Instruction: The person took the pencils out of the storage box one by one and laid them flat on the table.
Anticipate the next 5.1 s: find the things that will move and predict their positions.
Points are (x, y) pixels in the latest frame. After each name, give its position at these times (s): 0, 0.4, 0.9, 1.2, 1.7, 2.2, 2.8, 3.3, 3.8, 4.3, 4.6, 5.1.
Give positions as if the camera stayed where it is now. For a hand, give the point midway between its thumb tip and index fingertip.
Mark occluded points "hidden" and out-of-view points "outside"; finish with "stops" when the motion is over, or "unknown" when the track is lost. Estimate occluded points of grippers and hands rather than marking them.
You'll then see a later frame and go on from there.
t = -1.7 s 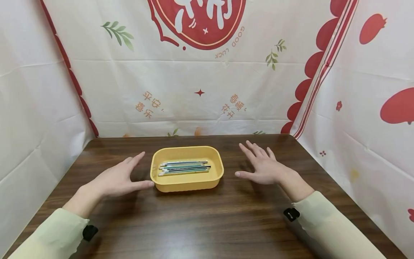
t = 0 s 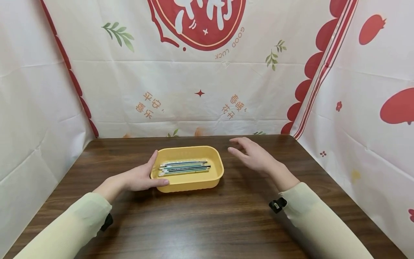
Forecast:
yellow pencil: (184, 174) (184, 174) (184, 174) (184, 174) (184, 174) (184, 174) (184, 176) (185, 173) (186, 169) (185, 165) (189, 160) (209, 149)
right hand: (236, 145) (219, 143) (201, 148) (195, 156) (195, 166) (196, 174) (196, 175) (196, 173) (193, 170) (193, 166) (197, 160) (215, 151)

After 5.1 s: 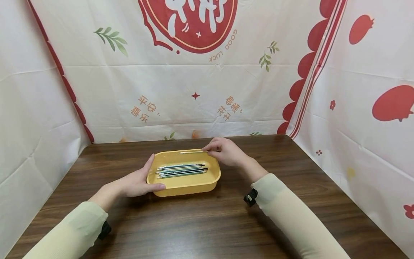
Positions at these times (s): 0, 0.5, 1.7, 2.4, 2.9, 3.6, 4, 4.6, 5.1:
yellow pencil: (204, 151) (222, 148) (240, 144) (237, 151) stops
right hand: (211, 153) (228, 149) (247, 144) (244, 151) (243, 150) (242, 150) (241, 147) (236, 148) (231, 153)

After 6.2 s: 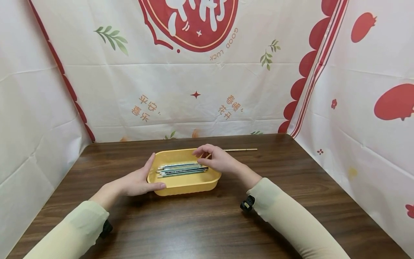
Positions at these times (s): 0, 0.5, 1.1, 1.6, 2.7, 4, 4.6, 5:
green pencil: hidden hidden (184, 175) (184, 175) (183, 177) (183, 172) (183, 169) (182, 165)
right hand: (202, 159) (194, 159) (188, 163) (188, 173) (190, 177) (188, 173) (187, 171) (186, 167)

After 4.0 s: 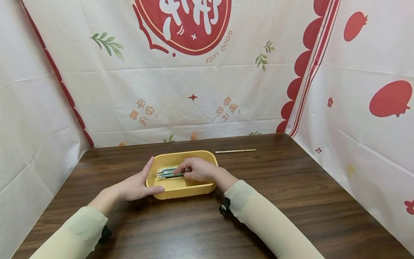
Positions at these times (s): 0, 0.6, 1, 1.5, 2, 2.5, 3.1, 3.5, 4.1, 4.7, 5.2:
green pencil: (181, 174) (181, 171) (180, 167) (185, 160) (208, 151) (235, 146) (239, 155) (238, 156) stops
right hand: (186, 175) (185, 173) (184, 169) (190, 161) (213, 151) (239, 146) (242, 155) (241, 155) (239, 154) stops

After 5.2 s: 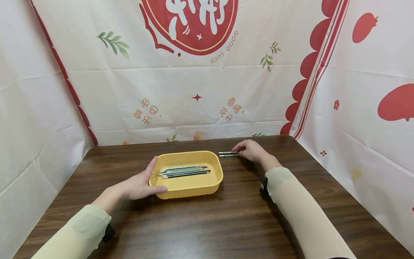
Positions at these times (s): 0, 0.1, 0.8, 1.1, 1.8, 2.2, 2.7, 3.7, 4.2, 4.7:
black pencil: hidden hidden hidden hidden (185, 176) (185, 176) (185, 176) (188, 177) (185, 172) (185, 165)
right hand: (242, 152) (240, 151) (211, 153) (199, 159) (190, 169) (192, 174) (192, 175) (190, 178) (191, 175) (188, 166)

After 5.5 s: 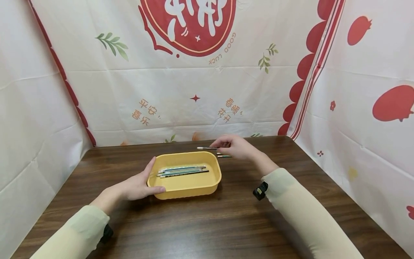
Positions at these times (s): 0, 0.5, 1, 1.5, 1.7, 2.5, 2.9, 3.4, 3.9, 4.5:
black pencil: (220, 149) (239, 150) (239, 156) stops
right hand: (221, 149) (240, 150) (241, 157) (240, 160) (240, 160) (240, 159) (239, 157) (227, 150) (208, 154) (192, 164)

